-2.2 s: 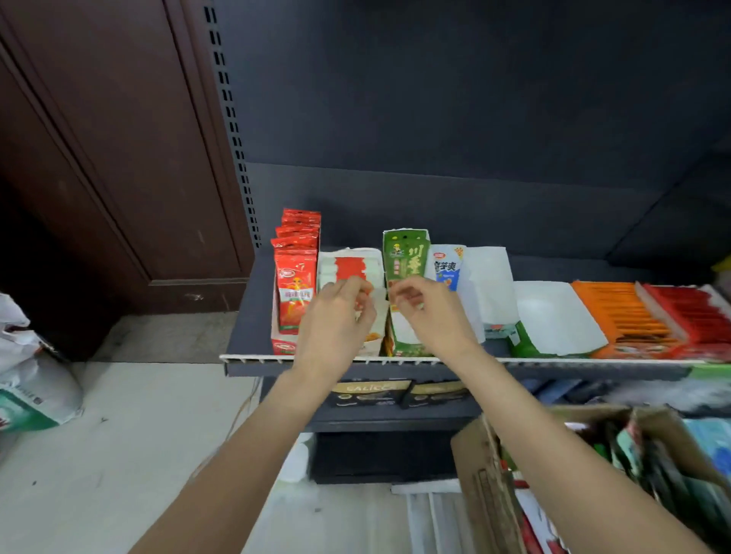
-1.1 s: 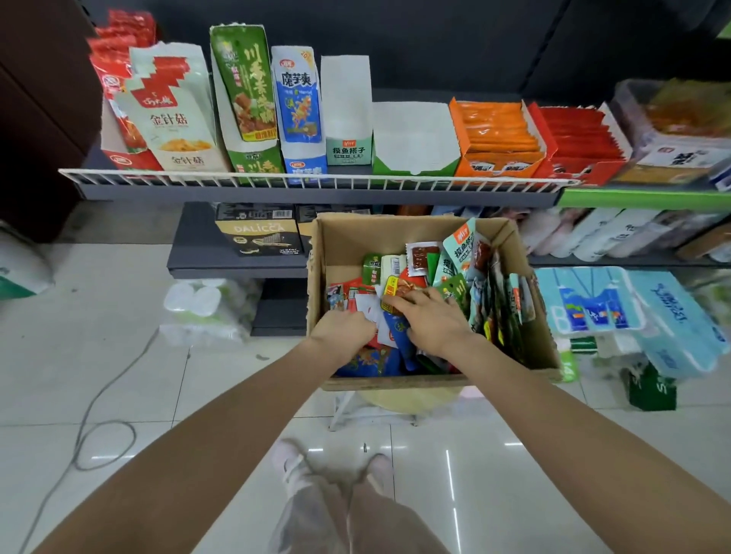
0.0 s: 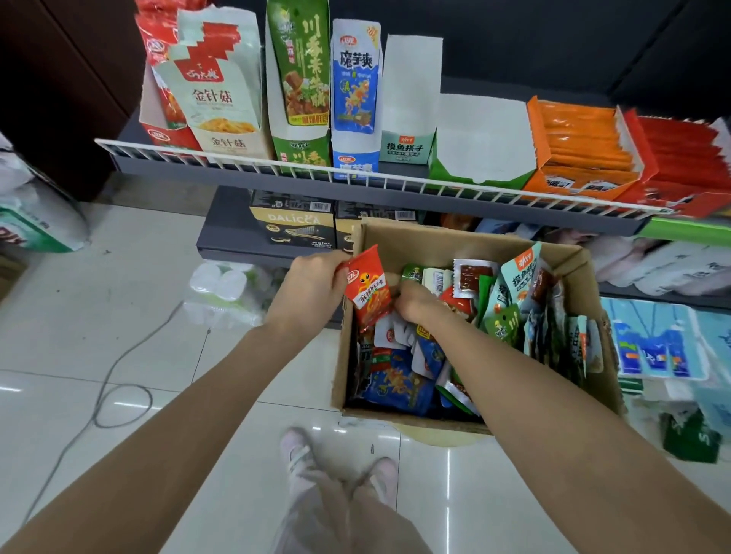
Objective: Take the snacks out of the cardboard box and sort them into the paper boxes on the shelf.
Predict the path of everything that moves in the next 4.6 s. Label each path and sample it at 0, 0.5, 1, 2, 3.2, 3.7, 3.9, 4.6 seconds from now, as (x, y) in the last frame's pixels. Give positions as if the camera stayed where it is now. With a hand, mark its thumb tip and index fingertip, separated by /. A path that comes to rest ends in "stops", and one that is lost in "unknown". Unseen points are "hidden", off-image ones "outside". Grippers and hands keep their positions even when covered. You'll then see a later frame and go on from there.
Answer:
red snack packet: (368, 288) (364, 257) (296, 173) (39, 0) hidden hidden hidden hidden
red snack packet: hidden (423, 254) (372, 151) (116, 5) (156, 90) (157, 72) stops
left hand: (345, 262)/(349, 259) (336, 210)/(339, 226) (273, 65)/(281, 82) outside outside (375, 186)/(389, 184) (421, 267)/(430, 259) (429, 342)/(420, 296)
right hand: (396, 300)/(393, 303) (448, 227)/(441, 229) (388, 46)/(380, 57) (80, 18)/(101, 5) (165, 20)/(160, 3) (415, 231)/(412, 224) (469, 284)/(474, 253) (457, 285)/(449, 284)

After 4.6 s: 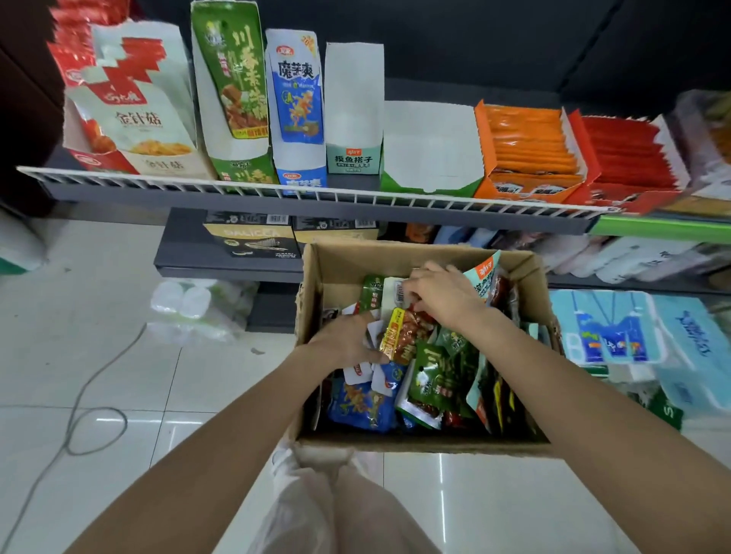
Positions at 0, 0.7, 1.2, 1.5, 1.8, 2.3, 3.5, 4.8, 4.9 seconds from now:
red snack packet: hidden hidden (359, 301) (361, 280) (325, 236) (187, 162) (24, 91) hidden hidden
red snack packet: hidden (417, 298) (413, 296) (410, 281) (402, 245) (228, 92) (48, 59) (77, 111) (77, 111)
left hand: (389, 358)/(380, 310) (349, 305)/(353, 303) (348, 308)/(353, 313) (342, 274)/(346, 275) (307, 193)/(303, 195) (144, 60)/(140, 28) (6, 45)/(21, 44) (54, 64)/(86, 72) (124, 100)/(143, 96)
right hand: (414, 298)/(407, 297) (429, 281)/(414, 266) (419, 269)/(417, 261) (418, 246)/(418, 250) (432, 172)/(435, 186) (215, 39)/(205, 30) outside (98, 52)/(93, 39) (180, 98)/(176, 90)

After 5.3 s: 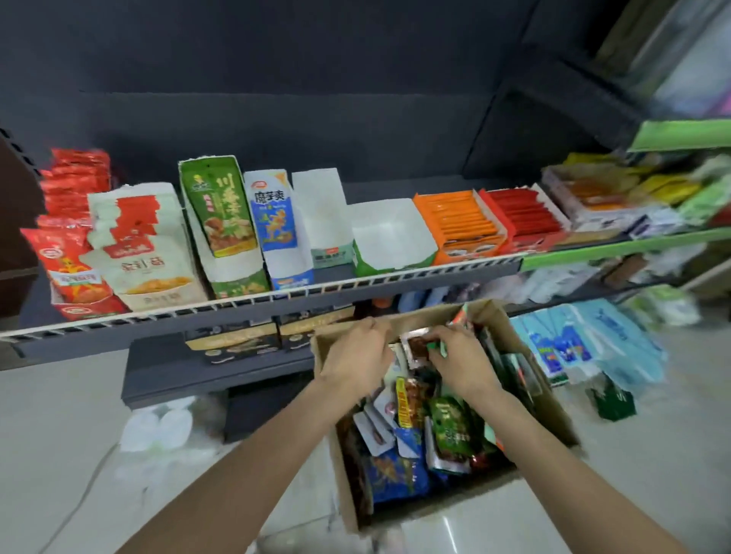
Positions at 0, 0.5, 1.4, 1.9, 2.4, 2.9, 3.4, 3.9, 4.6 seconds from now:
teal snack packet: (460, 319) (454, 333) (385, 283) (281, 279) (315, 190) (332, 153) (321, 182) (321, 213) hidden
teal snack packet: hidden hidden (433, 305) (316, 268) (276, 211) (332, 171) (328, 197) (329, 216) (331, 213)
left hand: (385, 339)/(387, 328) (460, 334)/(442, 320) (388, 248)/(385, 252) (267, 197)/(281, 210) (260, 176)/(265, 168) (287, 166)/(299, 156) (298, 181)/(311, 184) (308, 161)/(312, 187) (319, 193)/(322, 178)
right hand: (433, 349)/(426, 338) (520, 354)/(505, 344) (474, 255)/(460, 270) (291, 220)/(306, 208) (273, 216)/(271, 205) (329, 168)/(332, 165) (327, 191)/(327, 184) (332, 190)/(338, 193) (351, 207)/(345, 196)

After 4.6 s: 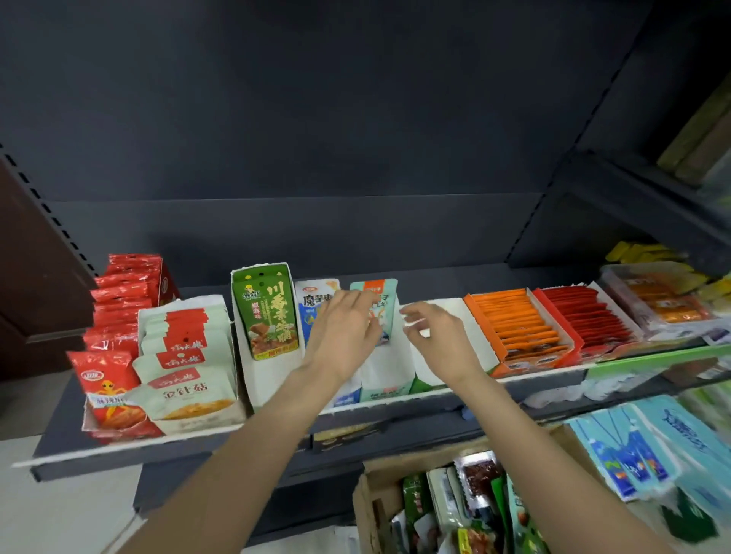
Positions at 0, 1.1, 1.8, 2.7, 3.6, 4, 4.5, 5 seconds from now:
pair of teal snack packets: hidden (499, 479) (509, 459) (381, 300) (375, 322) (376, 320) (372, 302) (372, 302)
left hand: (376, 311)/(377, 292) (514, 504)/(509, 504) (547, 453)/(537, 456) (334, 280)/(345, 255) (342, 287)/(357, 280) (363, 287)/(366, 266) (467, 412)/(471, 401) outside/(517, 520)
right hand: (408, 323)/(400, 309) (544, 471)/(536, 463) (550, 421)/(555, 423) (390, 301)/(389, 289) (382, 311)/(386, 290) (388, 298)/(385, 281) (501, 429)/(490, 427) (578, 541)/(542, 503)

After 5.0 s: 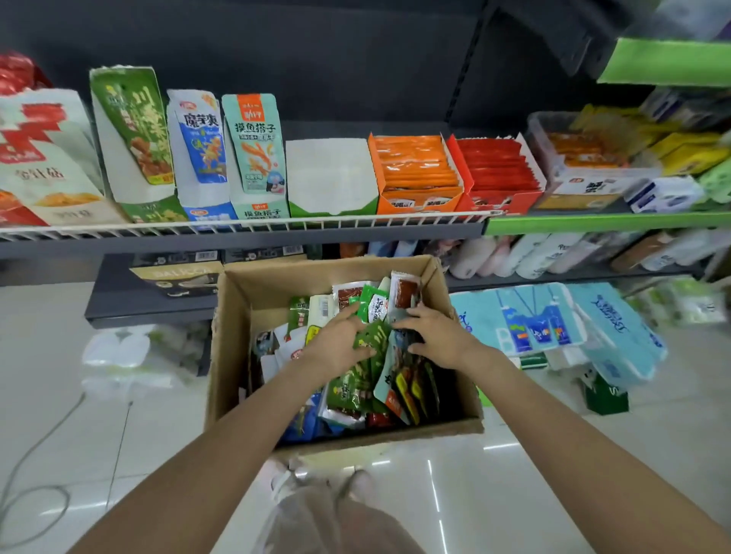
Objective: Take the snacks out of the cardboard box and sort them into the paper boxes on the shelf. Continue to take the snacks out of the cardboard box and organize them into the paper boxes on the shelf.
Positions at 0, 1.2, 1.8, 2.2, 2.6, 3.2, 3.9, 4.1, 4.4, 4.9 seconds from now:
teal snack packet: (391, 371) (323, 210) (197, 184) (231, 118) (236, 93) (259, 154) (259, 156) (255, 154) (258, 147) (258, 147)
green snack packet: (371, 346) (226, 220) (134, 129) (106, 120) (159, 113) (161, 116) (117, 95) (114, 95) (89, 92) (142, 130)
left hand: (374, 350)/(364, 328) (170, 146)/(175, 147) (74, 53)/(84, 55) (34, 24)/(54, 27) (115, 27)/(135, 31) (117, 38)/(135, 41) (58, 12)/(80, 17) (54, 9)/(74, 13) (29, 10)/(49, 14) (99, 86)/(108, 84)
right hand: (407, 343)/(390, 318) (338, 165)/(327, 159) (182, 158)/(178, 138) (230, 133)/(231, 105) (216, 100)/(213, 92) (245, 133)/(253, 129) (258, 121)/(263, 111) (246, 120)/(247, 99) (201, 132)/(201, 114) (174, 168)/(179, 148)

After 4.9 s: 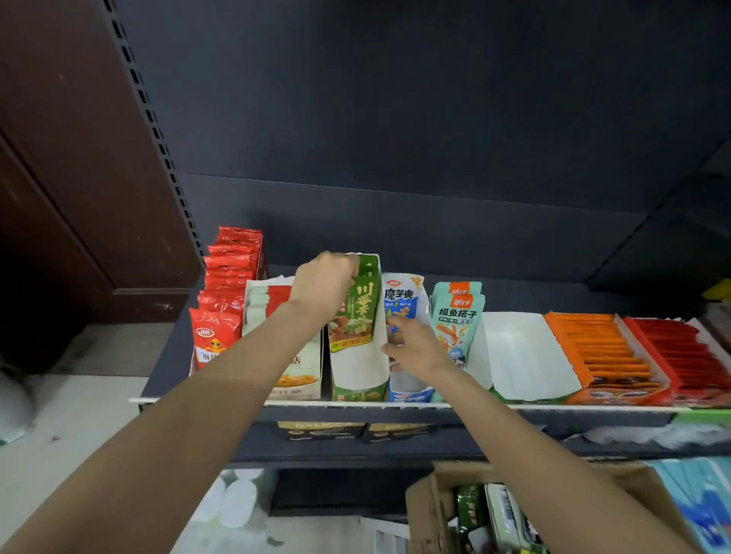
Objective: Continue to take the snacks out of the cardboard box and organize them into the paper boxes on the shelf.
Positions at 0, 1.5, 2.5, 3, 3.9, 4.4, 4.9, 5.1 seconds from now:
green snack packet: (355, 304) (353, 284) (353, 284) (353, 284) (353, 284) (353, 284) hidden hidden
pair of green snack packets: hidden outside outside (464, 383) (357, 315) stops
left hand: (342, 273)/(348, 270) outside (630, 522)/(614, 530) (463, 352)/(460, 335) (338, 286)/(361, 276) (338, 279)/(351, 264) (450, 420)/(455, 402) (513, 502)/(520, 482)
right hand: (384, 345)/(382, 319) outside (620, 522)/(649, 531) (457, 410)/(455, 369) (368, 303)/(368, 296) (374, 293)/(364, 275) (472, 434)/(458, 423) (543, 506)/(526, 481)

